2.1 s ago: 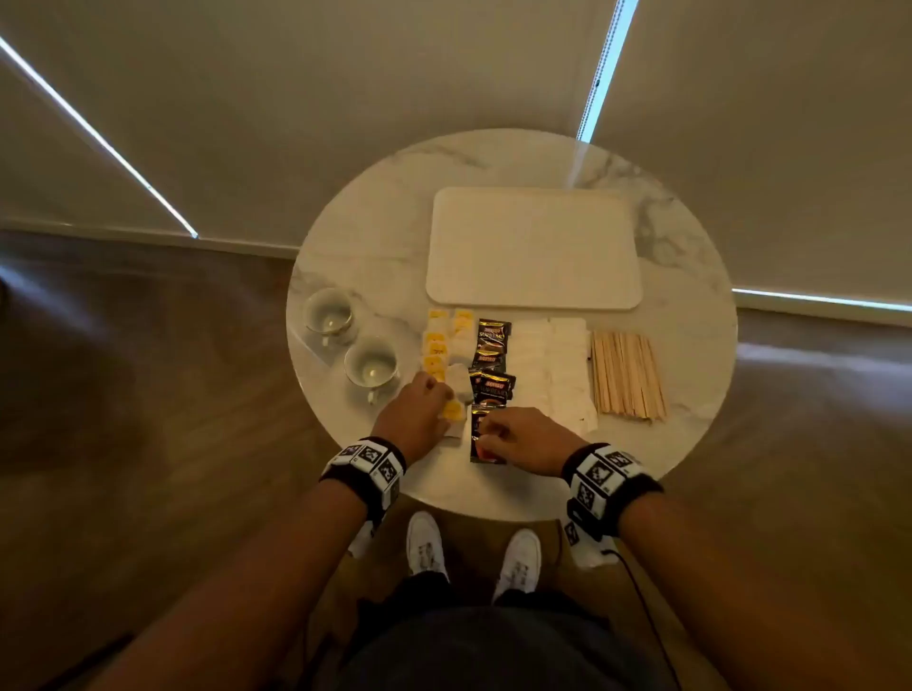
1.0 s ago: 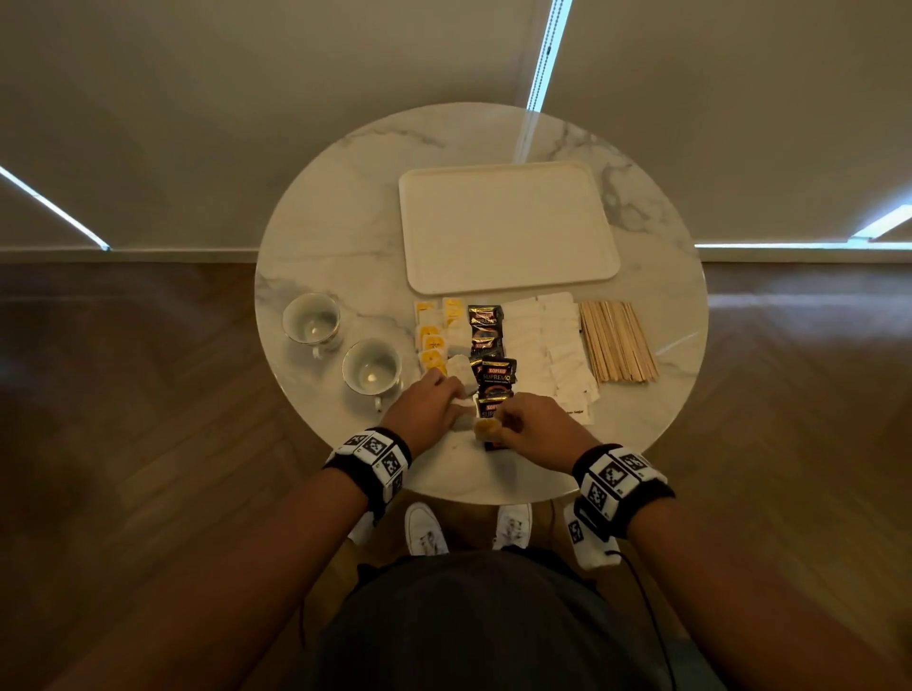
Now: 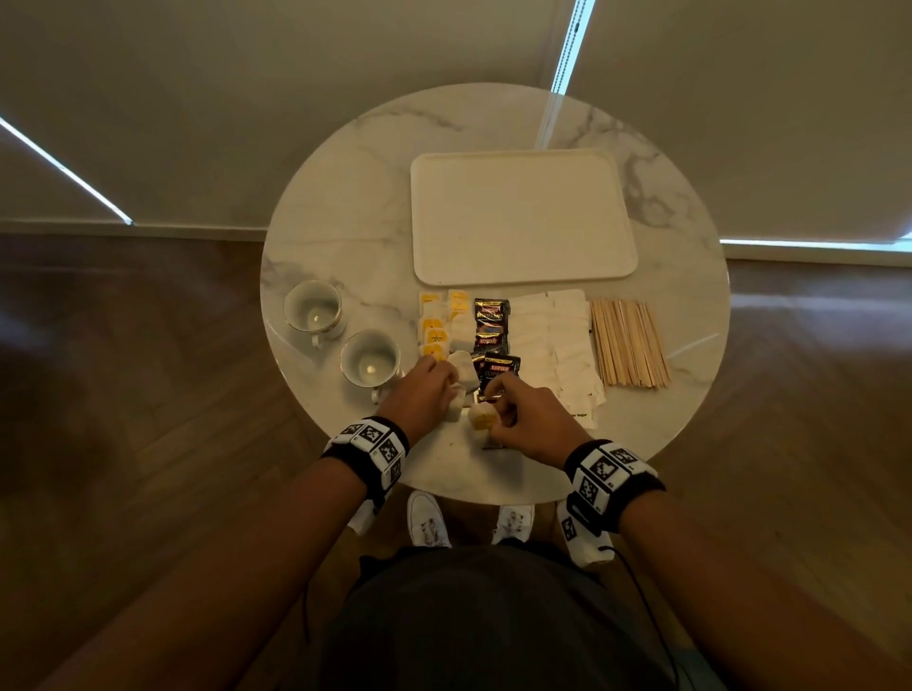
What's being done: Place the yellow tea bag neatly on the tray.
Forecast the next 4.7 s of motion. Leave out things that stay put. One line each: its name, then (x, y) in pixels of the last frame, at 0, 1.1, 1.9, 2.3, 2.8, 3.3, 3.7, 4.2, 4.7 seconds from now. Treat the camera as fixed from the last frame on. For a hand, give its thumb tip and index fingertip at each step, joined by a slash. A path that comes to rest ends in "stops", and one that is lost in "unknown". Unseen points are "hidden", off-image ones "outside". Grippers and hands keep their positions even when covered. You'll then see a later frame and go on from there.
yellow-tagged tea bag bunch: (483, 417) (467, 419) (460, 434) (485, 402) (514, 256) (465, 176) (447, 170) stops
yellow-tagged tea bag: hidden (432, 414) (454, 411) (464, 379) (448, 227) (430, 175) (425, 169) (425, 174) (426, 162)
left hand: (454, 387)/(453, 376) (427, 410)/(427, 394) (453, 414)/(456, 406) (458, 375)/(457, 373) (443, 206)/(440, 203) (423, 153)/(426, 158) (418, 151)/(418, 156) (429, 188)/(424, 173) (434, 170)/(429, 158)
right hand: (487, 432)/(488, 404) (476, 432)/(478, 433) (465, 429)/(465, 431) (494, 403)/(493, 400) (524, 254)/(525, 251) (474, 168)/(474, 171) (456, 166)/(453, 165) (441, 176)/(448, 169) (461, 139)/(464, 141)

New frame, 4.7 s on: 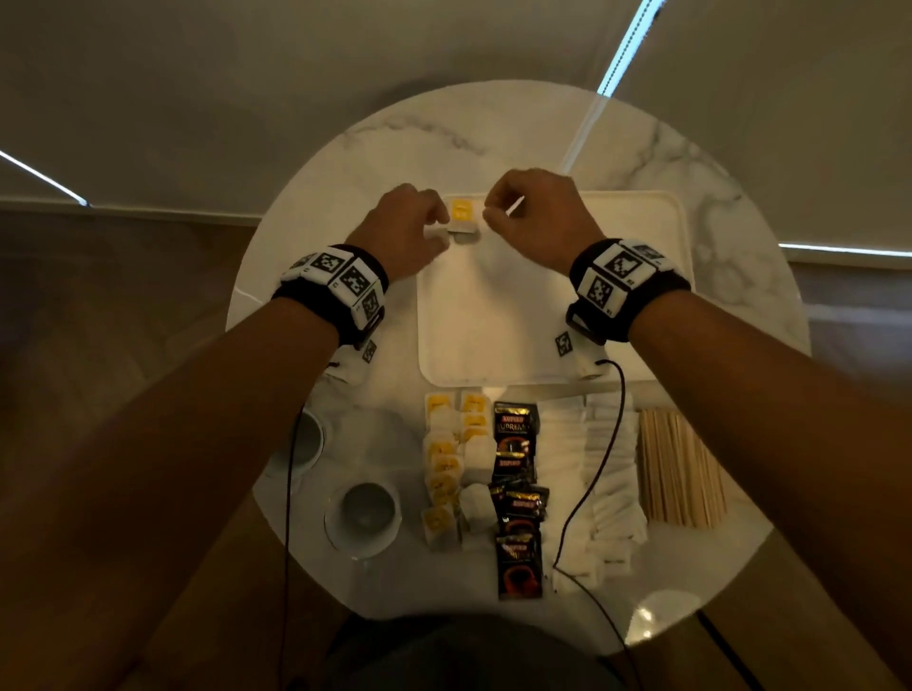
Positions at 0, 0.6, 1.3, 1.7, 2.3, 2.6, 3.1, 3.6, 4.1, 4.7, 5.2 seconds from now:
yellow-tagged tea bag bunch: (477, 507) (477, 507) (487, 516) (494, 510) (514, 503) (499, 534) (489, 549) (486, 557) (477, 564) (489, 556) (483, 559)
left hand: (449, 240)/(443, 220) (507, 459)/(502, 446) (485, 511)/(484, 501) (480, 526)/(480, 503) (480, 540)/(484, 527) (490, 547)/(486, 542) (459, 554)/(458, 526) (448, 544)/(445, 527) (462, 537)/(464, 515) (457, 515)/(454, 500) (463, 543)/(473, 540)
right hand: (490, 207)/(492, 206) (533, 404)/(529, 405) (522, 533)/(518, 519) (509, 519)/(517, 522) (527, 507)/(525, 505) (510, 523)/(501, 524) (496, 544)/(500, 547) (494, 551)/(495, 550) (487, 568)/(486, 562) (504, 571)/(498, 563) (493, 566)/(495, 561)

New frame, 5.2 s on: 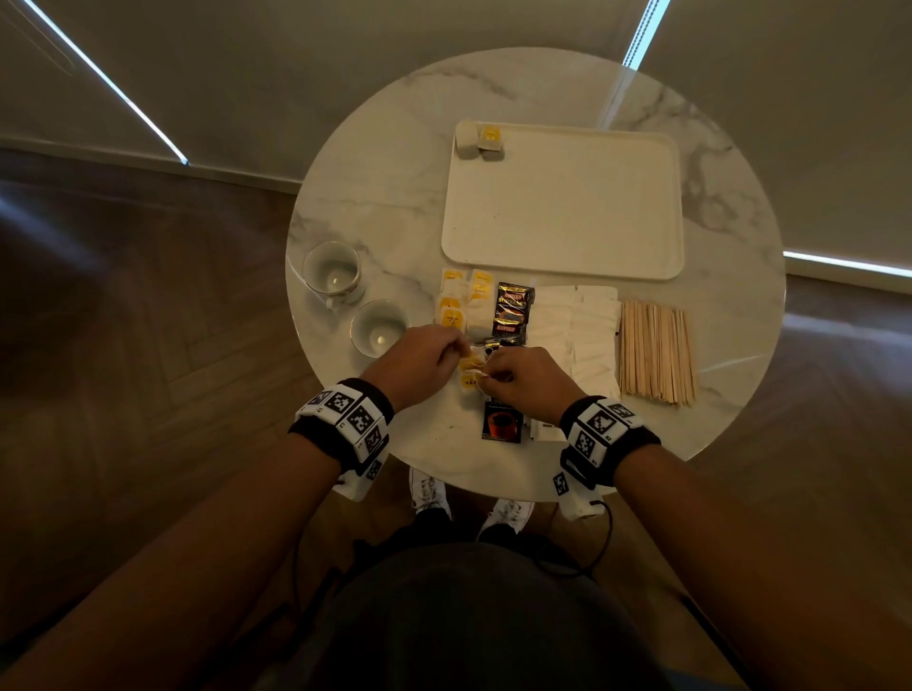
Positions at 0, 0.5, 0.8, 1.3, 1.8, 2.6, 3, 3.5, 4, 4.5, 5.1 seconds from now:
yellow-tagged tea bag bunch: (472, 375) (481, 371) (490, 369) (508, 322) (516, 183) (488, 158) stops
yellow-tagged tea bag: (469, 350) (483, 351) (490, 349) (487, 294) (478, 168) (467, 159) (466, 169) (464, 160) stops
yellow-tagged tea bag bunch: hidden hidden hidden (445, 345) (445, 345) (445, 345) (445, 345) (445, 345) (445, 345) (452, 352) (464, 322)
left hand: (457, 348)/(466, 352) (479, 352)/(476, 347) (487, 342)/(482, 342) (482, 278)/(489, 282) (473, 148)/(475, 144) (464, 145)/(470, 136) (459, 177)/(465, 161) (466, 175)/(466, 158) (468, 310)/(467, 296) (448, 335)/(448, 326) (456, 313)/(465, 304)
right hand: (479, 379)/(482, 384) (490, 373)/(492, 383) (500, 371)/(501, 377) (520, 316)/(516, 320) (533, 172)/(527, 183) (503, 156)/(509, 146) (491, 182)/(497, 170) (501, 164)/(506, 164) (519, 291)/(517, 295) (507, 348)/(505, 350) (468, 329)/(474, 334)

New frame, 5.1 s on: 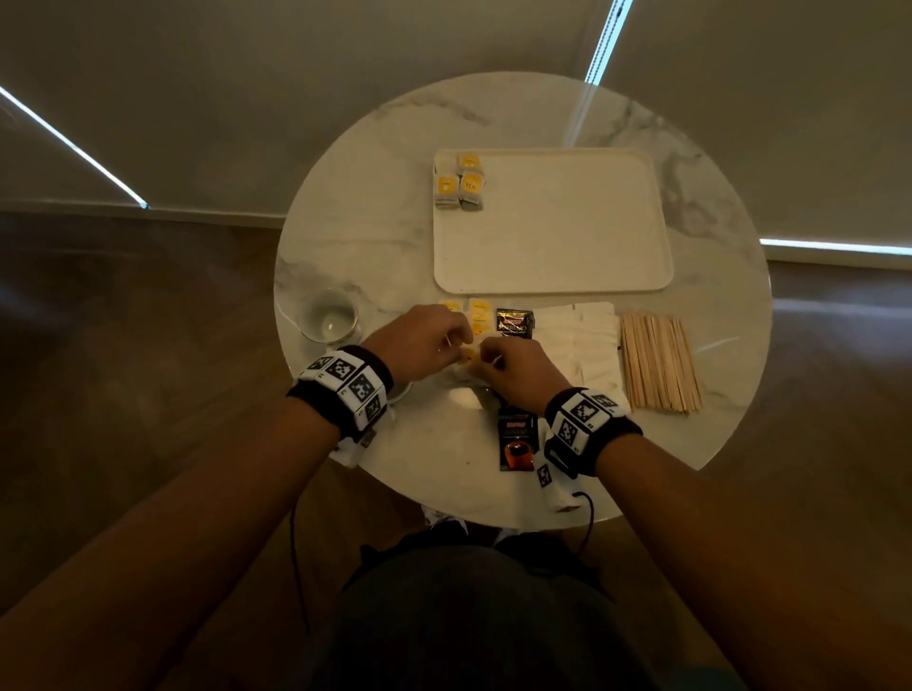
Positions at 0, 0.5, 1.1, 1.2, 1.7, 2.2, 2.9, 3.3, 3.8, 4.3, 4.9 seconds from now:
yellow-tagged tea bag bunch: (469, 356) (488, 353) (488, 352) (488, 346) (496, 341) (517, 345) (490, 350) (505, 351) (509, 362) (497, 361) (510, 345)
yellow-tagged tea bag: hidden hidden hidden hidden hidden hidden hidden hidden hidden (496, 339) (509, 319)
left hand: (462, 350)/(470, 339) (459, 347)/(457, 343) (476, 349)/(471, 345) (480, 349)/(473, 345) (494, 327)/(489, 322) (489, 341)/(484, 326) (491, 316)/(491, 313) (478, 324)/(481, 322) (484, 345)/(484, 338) (483, 327)/(496, 330) (505, 305)/(504, 302)
right hand: (475, 364)/(481, 368) (500, 352)/(508, 364) (497, 340)/(493, 343) (499, 336)/(494, 338) (506, 340)/(509, 350) (529, 341)/(530, 347) (505, 344)/(501, 342) (522, 349)/(520, 349) (523, 358)/(522, 358) (514, 359)/(512, 360) (528, 342)/(526, 343)

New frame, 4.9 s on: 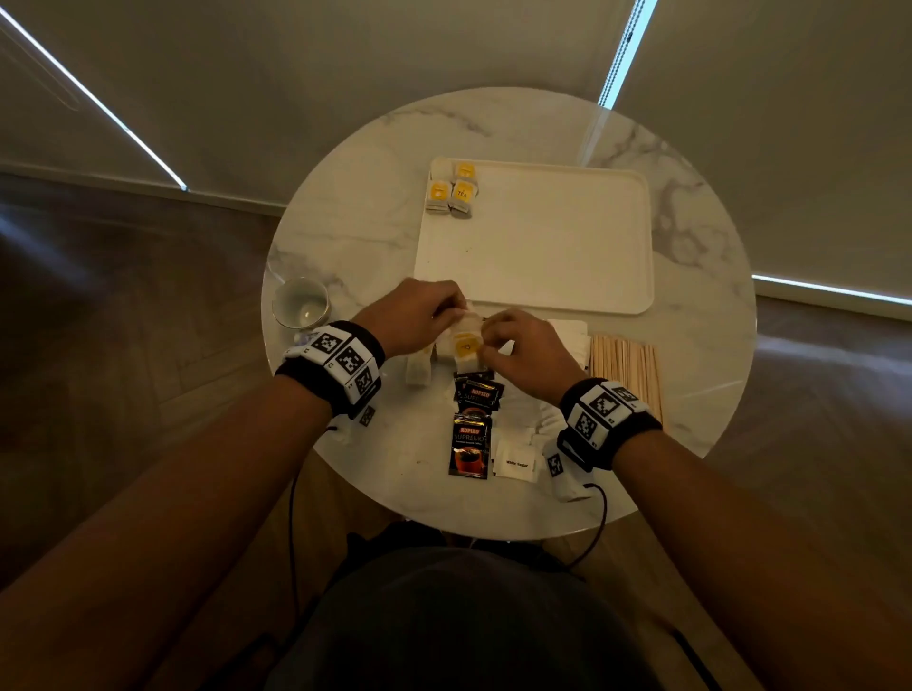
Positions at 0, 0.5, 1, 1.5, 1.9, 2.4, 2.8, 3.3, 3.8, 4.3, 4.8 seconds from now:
yellow-tagged tea bag bunch: (466, 350) (478, 255) (462, 237) (458, 235) (458, 229) stops
yellow-tagged tea bag: (466, 325) (436, 239) (438, 228) (439, 229) (440, 226) (436, 219) stops
yellow-tagged tea bag bunch: hidden (418, 373) (418, 373) (418, 373) (418, 373) (418, 373) (422, 368) (449, 364) (475, 347) (471, 331) (452, 324)
left hand: (462, 310)/(463, 308) (424, 212)/(436, 212) (429, 199)/(435, 197) (432, 228)/(437, 218) (431, 222)/(436, 216) (435, 287)/(436, 281) (421, 357)/(422, 343) (447, 350)/(444, 345) (448, 332)/(447, 321) (459, 337)/(457, 335) (452, 302)/(452, 302)
right hand: (483, 350)/(481, 350) (493, 254)/(492, 256) (472, 228)/(472, 230) (457, 245)/(464, 236) (462, 234)/(467, 226) (476, 278)/(472, 279) (476, 344)/(471, 346) (449, 369)/(453, 365) (484, 349)/(484, 349) (481, 333)/(484, 335) (464, 327)/(465, 330)

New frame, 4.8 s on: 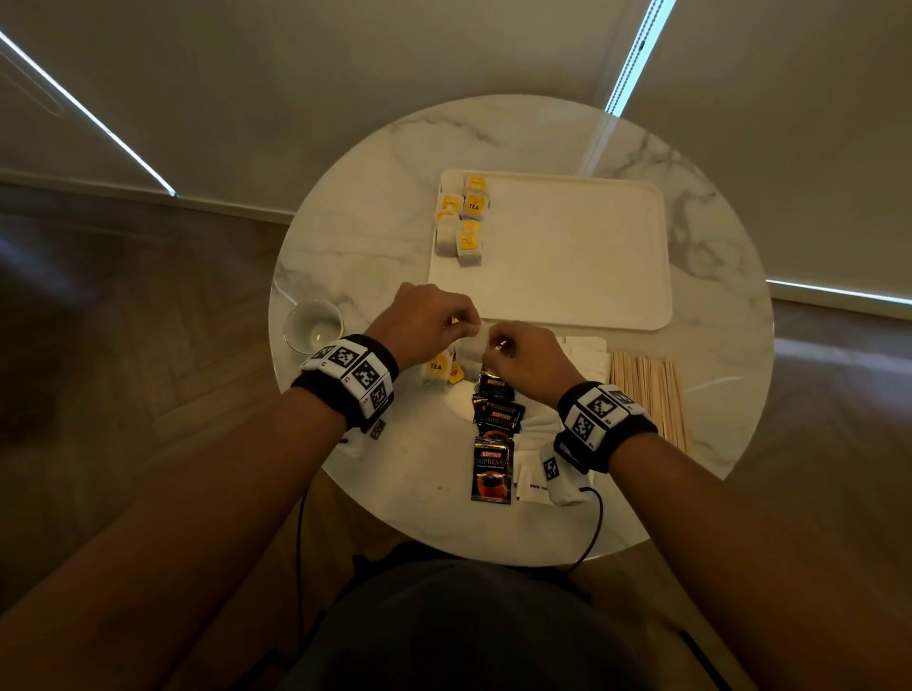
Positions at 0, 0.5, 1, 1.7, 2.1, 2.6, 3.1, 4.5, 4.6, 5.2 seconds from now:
yellow-tagged tea bag bunch: (472, 346) (458, 286) (461, 260) (477, 274) (453, 266) (445, 258) stops
yellow-tagged tea bag: hidden (468, 357) (468, 357) (468, 357) (468, 357) (468, 357) (468, 357) (475, 353) (476, 357) (494, 365)
left hand: (476, 326)/(475, 325) (457, 270)/(456, 261) (456, 283)/(451, 285) (450, 270)/(453, 270) (447, 245)/(449, 237) (440, 239)/(440, 232) (435, 265)/(441, 259) (471, 341)/(472, 341) (472, 340)/(476, 340) (472, 342)/(471, 322)
right hand: (487, 351)/(487, 354) (464, 288)/(471, 303) (470, 261)/(477, 271) (492, 274)/(499, 288) (460, 270)/(463, 288) (453, 257)/(464, 278) (453, 256)/(455, 252) (509, 354)/(501, 344) (497, 363)/(496, 343) (501, 362)/(509, 371)

